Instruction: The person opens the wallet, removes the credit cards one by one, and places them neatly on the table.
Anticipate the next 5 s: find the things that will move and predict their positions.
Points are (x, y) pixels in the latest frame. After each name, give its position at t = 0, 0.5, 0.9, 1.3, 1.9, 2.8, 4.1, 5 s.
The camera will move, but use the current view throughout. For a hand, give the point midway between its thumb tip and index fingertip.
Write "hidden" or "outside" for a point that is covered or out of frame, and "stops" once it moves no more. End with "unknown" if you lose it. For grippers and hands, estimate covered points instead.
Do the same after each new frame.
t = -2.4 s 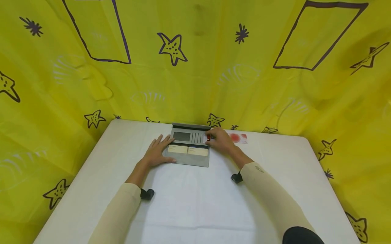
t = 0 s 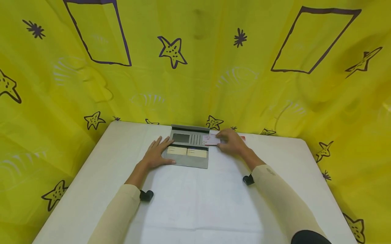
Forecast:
pale pink patterned card: (211, 140) (221, 139) (226, 140) (230, 140) (235, 141) (242, 142) (251, 143) (255, 144)
right hand: (220, 142) (230, 141) (235, 141) (238, 141) (245, 142) (251, 144) (261, 144) (266, 145)

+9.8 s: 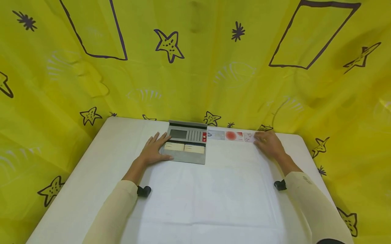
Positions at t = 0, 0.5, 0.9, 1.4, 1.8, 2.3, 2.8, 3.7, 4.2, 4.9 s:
right hand: (258, 138) (257, 140) (256, 138) (246, 137) (234, 137) (225, 138) (215, 138) (208, 137) stops

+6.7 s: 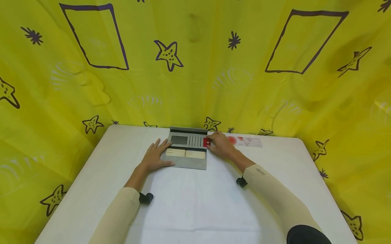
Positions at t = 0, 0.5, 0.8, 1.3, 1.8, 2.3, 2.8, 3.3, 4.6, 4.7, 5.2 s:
red VIP card: (207, 142) (209, 142) (211, 143) (215, 142) (220, 142) (224, 142) (229, 142) (234, 143) (246, 143) (248, 143) (254, 144)
right hand: (210, 142) (214, 143) (217, 143) (223, 143) (229, 142) (234, 142) (239, 143) (243, 143) (257, 143) (258, 143) (263, 144)

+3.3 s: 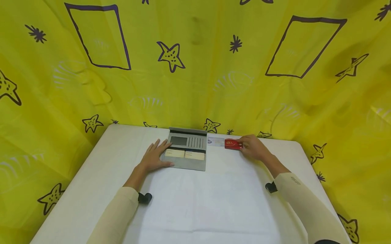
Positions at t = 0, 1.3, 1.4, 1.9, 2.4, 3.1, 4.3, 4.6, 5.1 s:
red VIP card: (233, 144) (246, 144) (248, 144) (254, 145) (257, 144) (271, 144) (272, 144) (276, 145) (276, 145)
right hand: (242, 145) (256, 146) (257, 146) (262, 146) (266, 145) (280, 145) (271, 144) (261, 143) (257, 144)

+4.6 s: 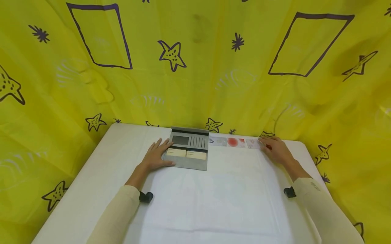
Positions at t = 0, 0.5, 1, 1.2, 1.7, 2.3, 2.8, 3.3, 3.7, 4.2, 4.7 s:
right hand: (264, 143) (260, 144) (258, 145) (258, 145) (274, 142) (274, 146) (272, 146) (272, 146) (271, 144) (261, 140) (249, 143)

